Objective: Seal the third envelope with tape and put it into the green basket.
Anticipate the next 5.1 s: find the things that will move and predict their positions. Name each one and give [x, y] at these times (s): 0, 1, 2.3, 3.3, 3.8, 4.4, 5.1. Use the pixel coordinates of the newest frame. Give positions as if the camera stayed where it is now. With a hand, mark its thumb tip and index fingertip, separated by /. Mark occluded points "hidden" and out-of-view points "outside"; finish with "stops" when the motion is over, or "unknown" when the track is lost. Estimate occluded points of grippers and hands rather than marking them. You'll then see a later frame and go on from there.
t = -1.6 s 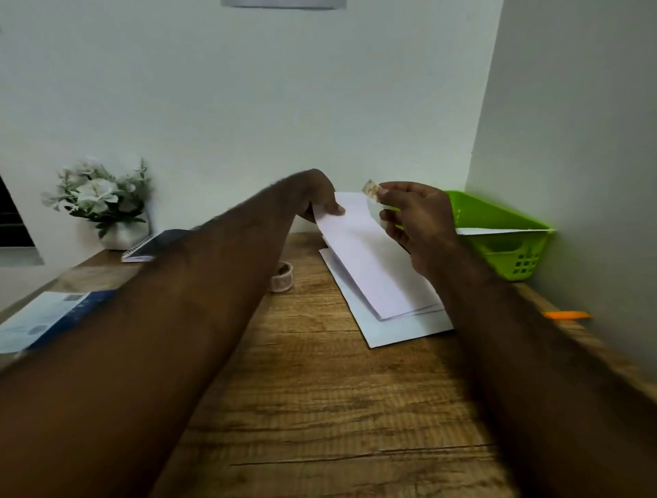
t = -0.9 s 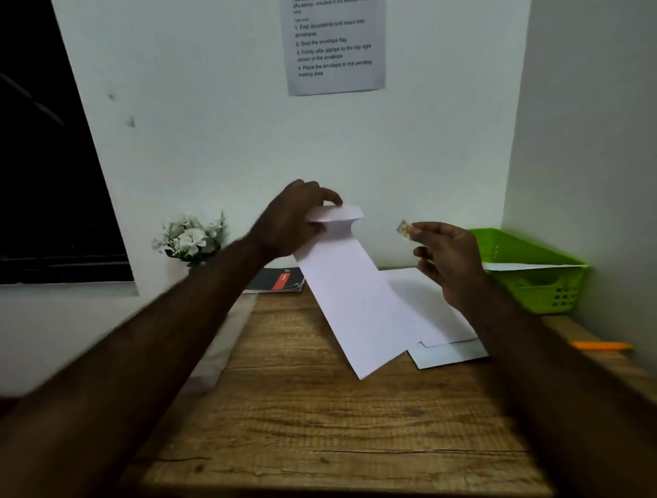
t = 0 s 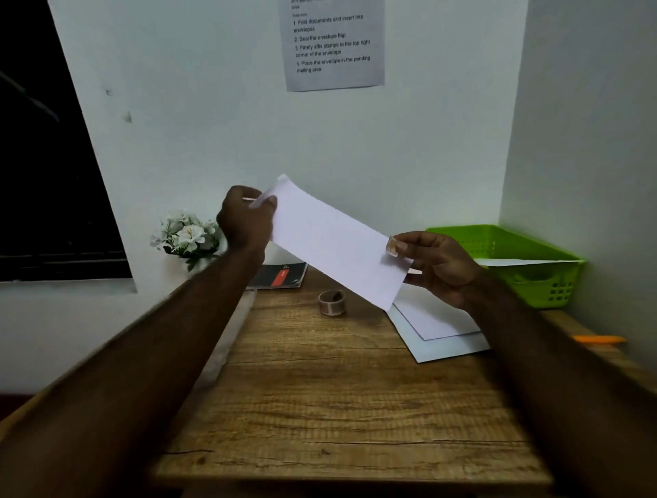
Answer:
white envelope: [337, 244] [332, 309] [324, 308] [328, 306] [333, 303] [330, 301] [333, 295]
small stamp-like tape piece: [393, 246] [374, 268] [385, 269] [383, 271] [384, 258] stops
left hand: [270, 197]/[260, 196] [373, 264]/[375, 266] [368, 270]/[369, 256] [372, 272]/[374, 258] [376, 252]/[373, 251] [375, 249]/[367, 254] [323, 225]/[299, 224]
right hand: [396, 248]/[389, 244] [377, 267]/[372, 264] [392, 267]/[389, 270] [382, 271]/[392, 272] [381, 259]/[394, 259] [380, 260]/[385, 269] [386, 264]/[383, 264]

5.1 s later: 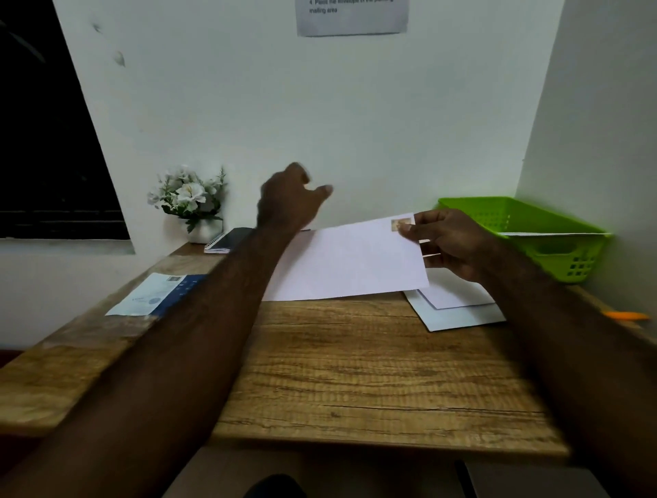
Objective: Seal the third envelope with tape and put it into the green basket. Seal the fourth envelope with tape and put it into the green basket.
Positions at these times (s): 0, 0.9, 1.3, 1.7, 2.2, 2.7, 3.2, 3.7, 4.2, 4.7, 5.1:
white envelope: [341, 261] [358, 221] [339, 218] [364, 192] [429, 162] [610, 194] [585, 230] [577, 231] [582, 237] [551, 234] [551, 234]
small stamp-like tape piece: [400, 224] [430, 210] hidden hidden hidden hidden hidden hidden hidden hidden hidden
left hand: [333, 186]/[308, 185] [298, 224]/[297, 221] [279, 187]/[275, 192] [340, 198]/[338, 202] [404, 172]/[400, 179] [520, 199]/[517, 203] [509, 227]/[505, 234] [541, 200]/[520, 213] [559, 236]/[546, 232] [514, 216]/[496, 218] [363, 213]/[359, 217]
right hand: [399, 230]/[395, 230] [425, 214]/[421, 212] [398, 240]/[390, 235] [414, 217]/[410, 211] [480, 181]/[481, 172] [637, 186]/[632, 187] [614, 232]/[623, 237] [584, 210]/[586, 225] [585, 222]/[591, 218] [555, 212]/[551, 204] [401, 262]/[421, 255]

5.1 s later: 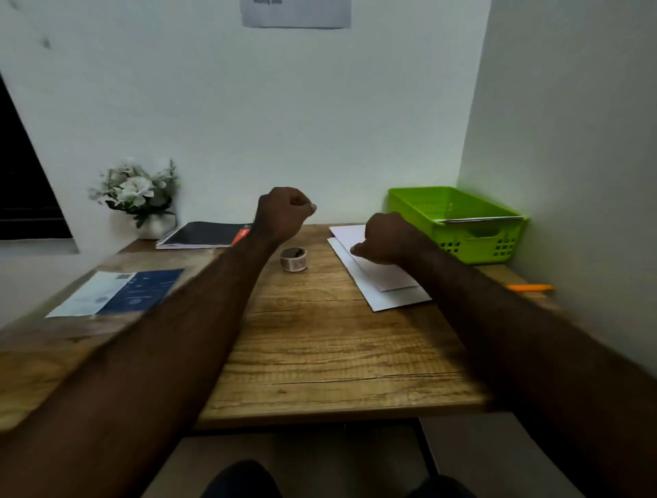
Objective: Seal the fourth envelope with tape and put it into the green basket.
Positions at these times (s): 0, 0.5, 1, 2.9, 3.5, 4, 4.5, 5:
white envelope: [376, 266] [347, 230] [360, 196] hidden [264, 230] [282, 259] [286, 267] [286, 267]
roll of stamp-patterned tape: [294, 260] [294, 260] [294, 260] [294, 260] [297, 243] [313, 246] [331, 240] [322, 245]
left hand: [313, 205]/[311, 209] [301, 211]/[300, 212] [299, 196]/[298, 207] unknown
right hand: [350, 250]/[369, 243] [356, 247]/[358, 236] [387, 211]/[385, 209] [300, 212]/[316, 201] [304, 249]/[300, 251] [321, 238]/[311, 245] [327, 228]/[322, 235] [329, 236]/[321, 245]

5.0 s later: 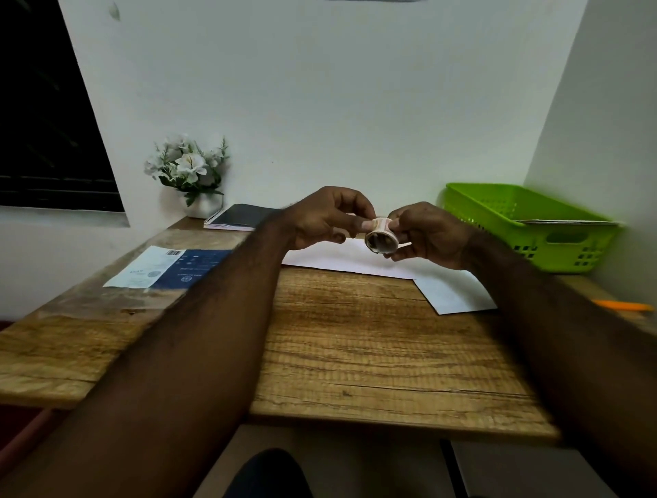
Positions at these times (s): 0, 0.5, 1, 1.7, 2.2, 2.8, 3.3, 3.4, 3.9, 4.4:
roll of stamp-patterned tape: [381, 237] [373, 236] [370, 206] [374, 204] [377, 214] [380, 222] [377, 220] [377, 219] [375, 219] [370, 213]
left hand: [369, 229]/[370, 221] [364, 242]/[372, 224] [368, 225]/[363, 204] [374, 222]/[369, 203] [378, 228]/[375, 210] [379, 229]/[376, 217] [374, 228]/[374, 216] [375, 228]/[373, 216] [376, 227]/[373, 216] [372, 222]/[370, 211]
right hand: [392, 228]/[384, 237] [379, 231]/[373, 230] [382, 205]/[377, 190] [378, 204]/[380, 201] [386, 212]/[388, 212] [397, 210]/[393, 209] [399, 216]/[387, 201] [401, 218]/[387, 204] [383, 213]/[389, 207] [383, 211]/[386, 208]

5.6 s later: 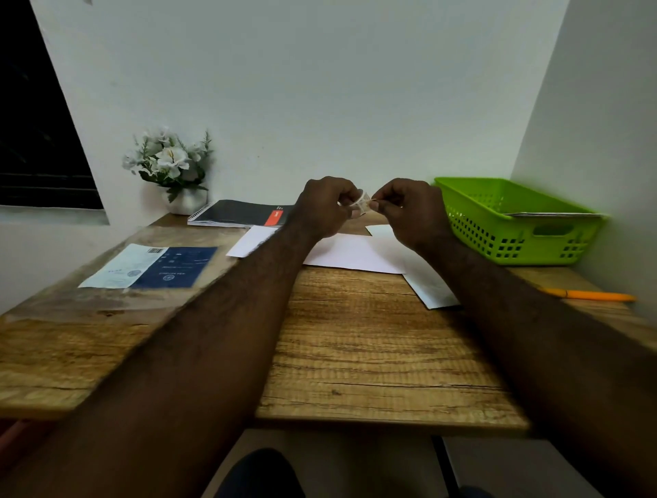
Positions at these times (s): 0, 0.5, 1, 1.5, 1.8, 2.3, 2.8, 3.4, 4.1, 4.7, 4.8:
white envelope: [325, 252] [325, 252] [325, 252] [325, 252] [325, 252] [325, 252] [325, 252] [325, 252] [340, 254] [335, 242] [335, 242]
roll of stamp-patterned tape: [359, 204] [360, 205] [361, 210] [333, 195] [325, 214] hidden hidden [240, 223] stops
small stamp-like tape piece: hidden hidden [372, 205] [402, 196] [393, 213] [394, 223] [392, 225] [392, 224] [395, 218] [390, 211] [390, 211]
left hand: [359, 212]/[357, 200] [361, 211]/[359, 199] [360, 198]/[357, 212] [325, 181]/[330, 192] [319, 204]/[317, 210] [263, 214]/[246, 201] [244, 217]/[230, 202] [342, 222]/[340, 208] [375, 226]/[368, 223] [366, 208]/[365, 205] [368, 207]/[366, 204]
right hand: [372, 204]/[374, 202] [375, 202]/[376, 201] [378, 206]/[379, 207] [405, 198]/[404, 201] [397, 212]/[397, 214] [399, 223]/[401, 224] [397, 225]/[401, 228] [396, 221]/[402, 223] [399, 217]/[402, 218] [393, 210]/[397, 212] [392, 210]/[397, 211]

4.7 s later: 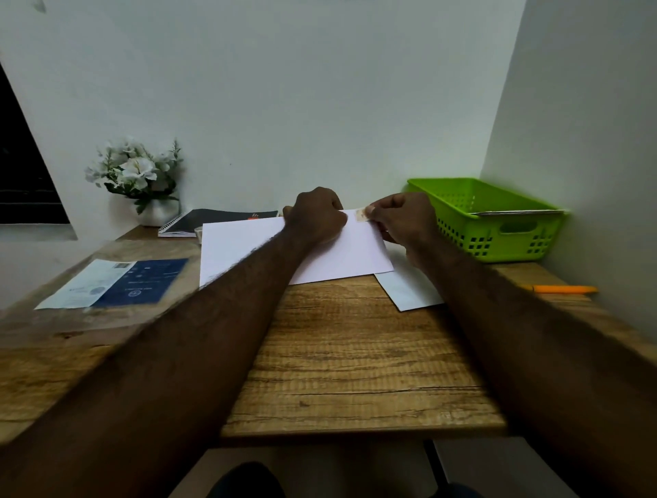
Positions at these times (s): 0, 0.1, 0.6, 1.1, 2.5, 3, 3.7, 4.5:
white envelope: [303, 249] [303, 250] [301, 246] [291, 244] [329, 213] [321, 186] [344, 157] [561, 166]
small stamp-like tape piece: [362, 215] [362, 215] [361, 212] [359, 207] [403, 187] [396, 169] [417, 152] hidden
left hand: [339, 212]/[338, 209] [340, 212]/[339, 208] [348, 202]/[339, 207] [354, 197]/[336, 201] [274, 187]/[254, 181] [252, 174]/[246, 172] [287, 163]/[283, 166] [491, 201]/[492, 187]
right hand: [366, 213]/[369, 215] [364, 213]/[369, 214] [362, 209]/[368, 209] [360, 204]/[366, 199] [394, 191]/[394, 191] [386, 182]/[379, 189] [395, 173]/[394, 165] [565, 174]/[572, 166]

